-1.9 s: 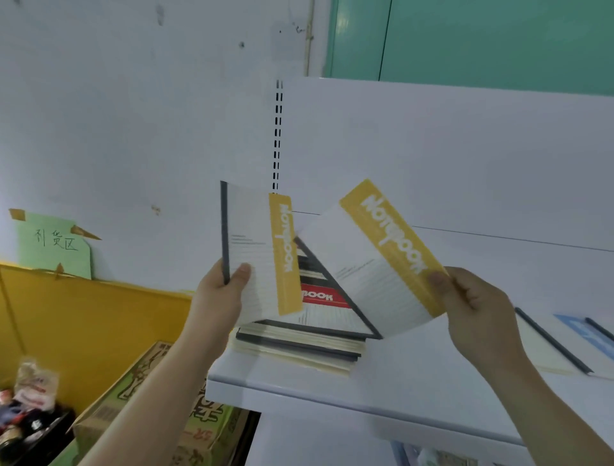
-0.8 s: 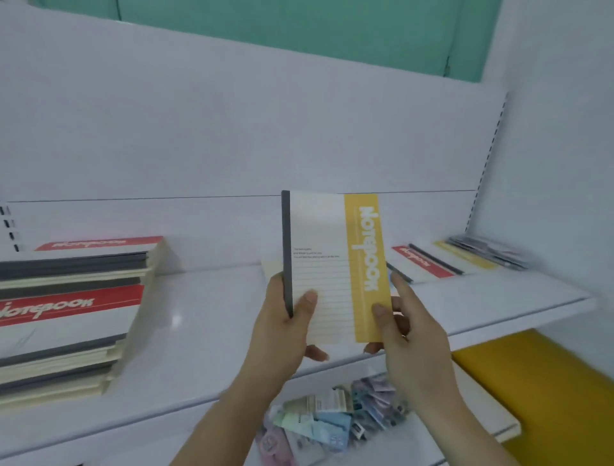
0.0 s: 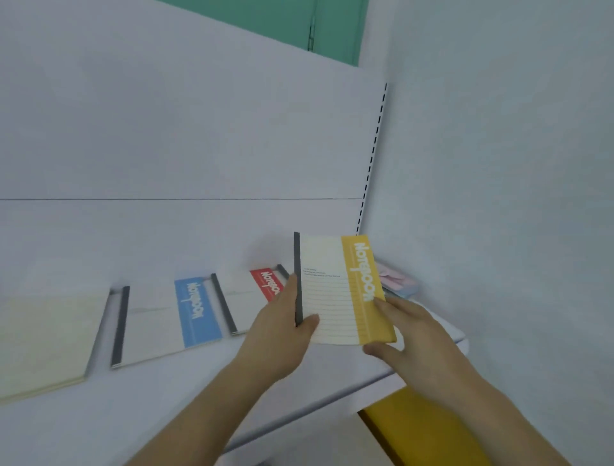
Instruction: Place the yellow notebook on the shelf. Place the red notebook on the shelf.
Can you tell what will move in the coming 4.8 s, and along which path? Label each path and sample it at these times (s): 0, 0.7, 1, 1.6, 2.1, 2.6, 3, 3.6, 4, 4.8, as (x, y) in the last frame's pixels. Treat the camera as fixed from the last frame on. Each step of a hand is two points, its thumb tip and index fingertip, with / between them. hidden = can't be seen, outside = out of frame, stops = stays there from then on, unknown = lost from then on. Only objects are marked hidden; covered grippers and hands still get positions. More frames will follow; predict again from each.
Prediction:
yellow-striped notebooks: (341, 288) (325, 286) (325, 284) (327, 283) (333, 282) stops
left hand: (319, 310)/(317, 273) (334, 309)/(306, 288) (331, 307)/(306, 304) (334, 294)/(307, 280) (208, 339)/(168, 325) unknown
right hand: (363, 338)/(368, 289) (355, 302)/(345, 279) (360, 300)/(351, 290) (363, 290)/(343, 271) (255, 342)/(236, 293) unknown

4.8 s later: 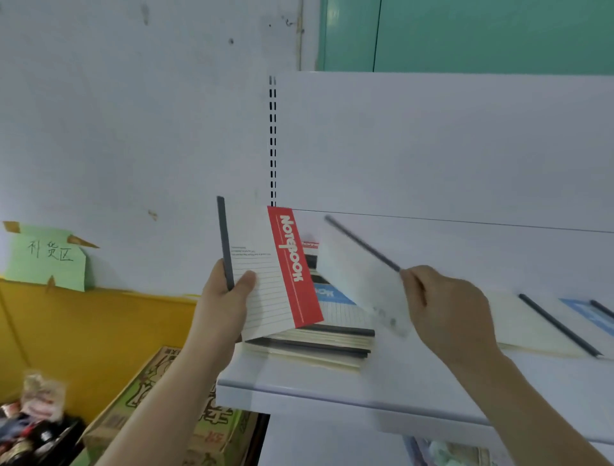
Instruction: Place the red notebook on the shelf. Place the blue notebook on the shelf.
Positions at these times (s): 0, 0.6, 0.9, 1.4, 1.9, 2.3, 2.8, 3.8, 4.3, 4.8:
red-striped notebooks: (269, 272) (350, 266) (399, 278) outside outside outside outside outside outside outside
left hand: (250, 267)/(253, 257) (327, 273)/(324, 257) (370, 273)/(384, 269) outside/(611, 321) outside outside outside outside outside/(599, 339) (446, 395)/(399, 351)
right hand: (410, 271)/(412, 288) (362, 337)/(367, 298) (414, 356)/(459, 290) outside outside outside outside outside outside (500, 413)/(460, 348)

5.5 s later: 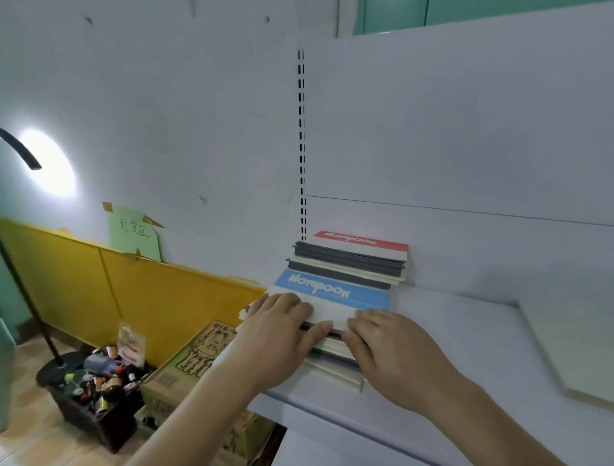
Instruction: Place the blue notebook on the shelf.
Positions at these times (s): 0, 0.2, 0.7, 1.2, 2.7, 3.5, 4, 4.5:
blue-striped notebooks: (328, 300) (331, 304) (322, 267) (272, 275) (578, 384) outside outside outside
left hand: (328, 322)/(314, 310) (312, 303)/(308, 282) (286, 287)/(296, 269) (224, 269)/(231, 247) (517, 363)/(541, 375) outside outside outside
right hand: (345, 327)/(351, 342) (349, 312)/(357, 330) (284, 349)/(294, 315) (338, 335)/(344, 331) outside outside outside outside

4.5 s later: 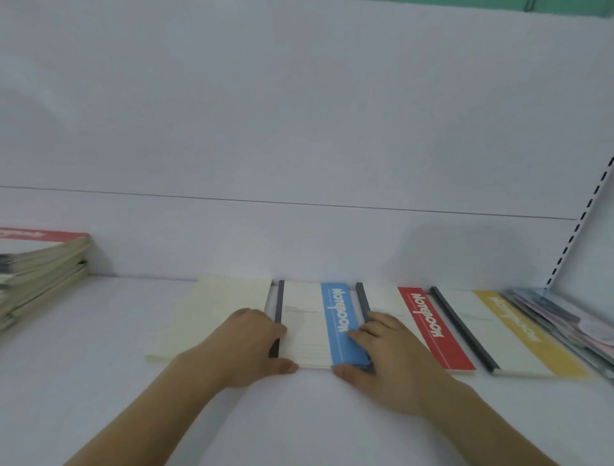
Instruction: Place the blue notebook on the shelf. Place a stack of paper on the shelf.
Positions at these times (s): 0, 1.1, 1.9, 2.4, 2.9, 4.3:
left hand: (297, 361)/(272, 343) (265, 328)/(254, 311) outside outside outside outside
right hand: (334, 368)/(344, 327) (309, 356)/(319, 304) outside outside outside outside

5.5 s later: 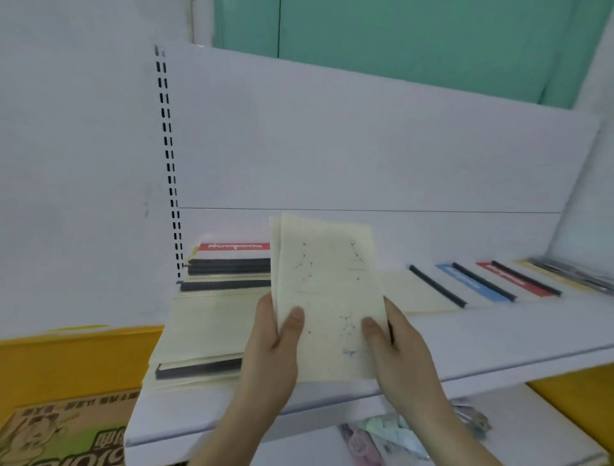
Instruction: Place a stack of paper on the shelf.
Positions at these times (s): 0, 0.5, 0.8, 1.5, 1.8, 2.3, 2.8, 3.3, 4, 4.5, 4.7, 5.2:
cream paper stack with speckled print: (326, 296) (441, 309) (456, 299) (414, 291) stops
plain cream paper stack: (211, 327) (211, 327) (211, 327) (211, 327) (211, 327) (211, 327) (211, 327) (211, 327) (257, 311) (238, 270) (215, 287) (184, 289)
left hand: (294, 306)/(296, 296) (419, 307)/(395, 276) (438, 296)/(417, 275) (404, 286)/(388, 285) (433, 311)/(398, 288) (419, 311)/(397, 285) (420, 296)/(393, 275) (309, 312)/(287, 303) (241, 315)/(216, 293) (247, 288)/(242, 271) (190, 297)/(192, 279) (149, 297)/(154, 277)
right hand: (369, 315)/(361, 290) (475, 330)/(490, 289) (496, 344)/(491, 283) (446, 309)/(435, 283) (447, 306)/(436, 292) (447, 308)/(439, 295) (449, 302)/(426, 282) (349, 329)/(332, 296) (305, 314)/(293, 310) (275, 355)/(263, 316) (293, 336)/(288, 297) (324, 307)/(324, 315)

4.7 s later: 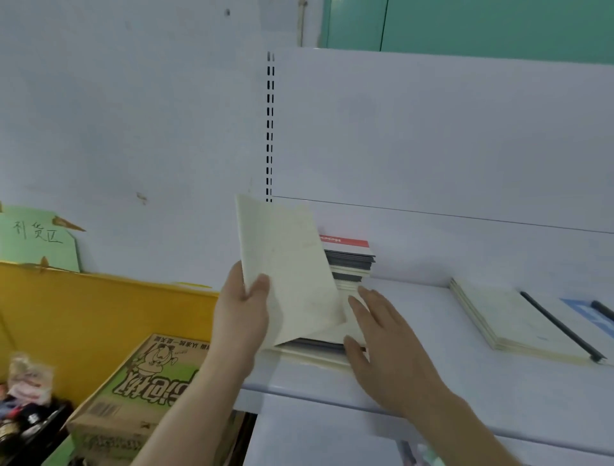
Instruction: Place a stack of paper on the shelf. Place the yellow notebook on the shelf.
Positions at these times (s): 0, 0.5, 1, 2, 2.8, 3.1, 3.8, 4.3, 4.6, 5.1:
plain cream paper stack: (286, 269) (258, 265) (331, 267) (542, 313) (525, 313) (522, 313) stops
yellow-striped notebook: hidden hidden (259, 315) (259, 315) (259, 315) (259, 315) (259, 315) (259, 315) (301, 314) (308, 270)
left hand: (259, 271)/(263, 256) (227, 264)/(233, 248) (304, 270)/(318, 260) (528, 308)/(495, 273) (538, 313)/(491, 300) (530, 350)/(492, 318) (533, 336)/(486, 289) (393, 307)/(378, 292) (332, 341)/(310, 311) (330, 282)/(305, 261)
right hand: (347, 330)/(350, 291) (381, 308)/(383, 318) (323, 330)/(331, 305) (602, 340)/(604, 304) (564, 330)/(556, 333) (562, 354)/(549, 322) (569, 326)/(548, 293) (425, 333)/(415, 304) (335, 344)/(339, 310) (354, 302)/(348, 302)

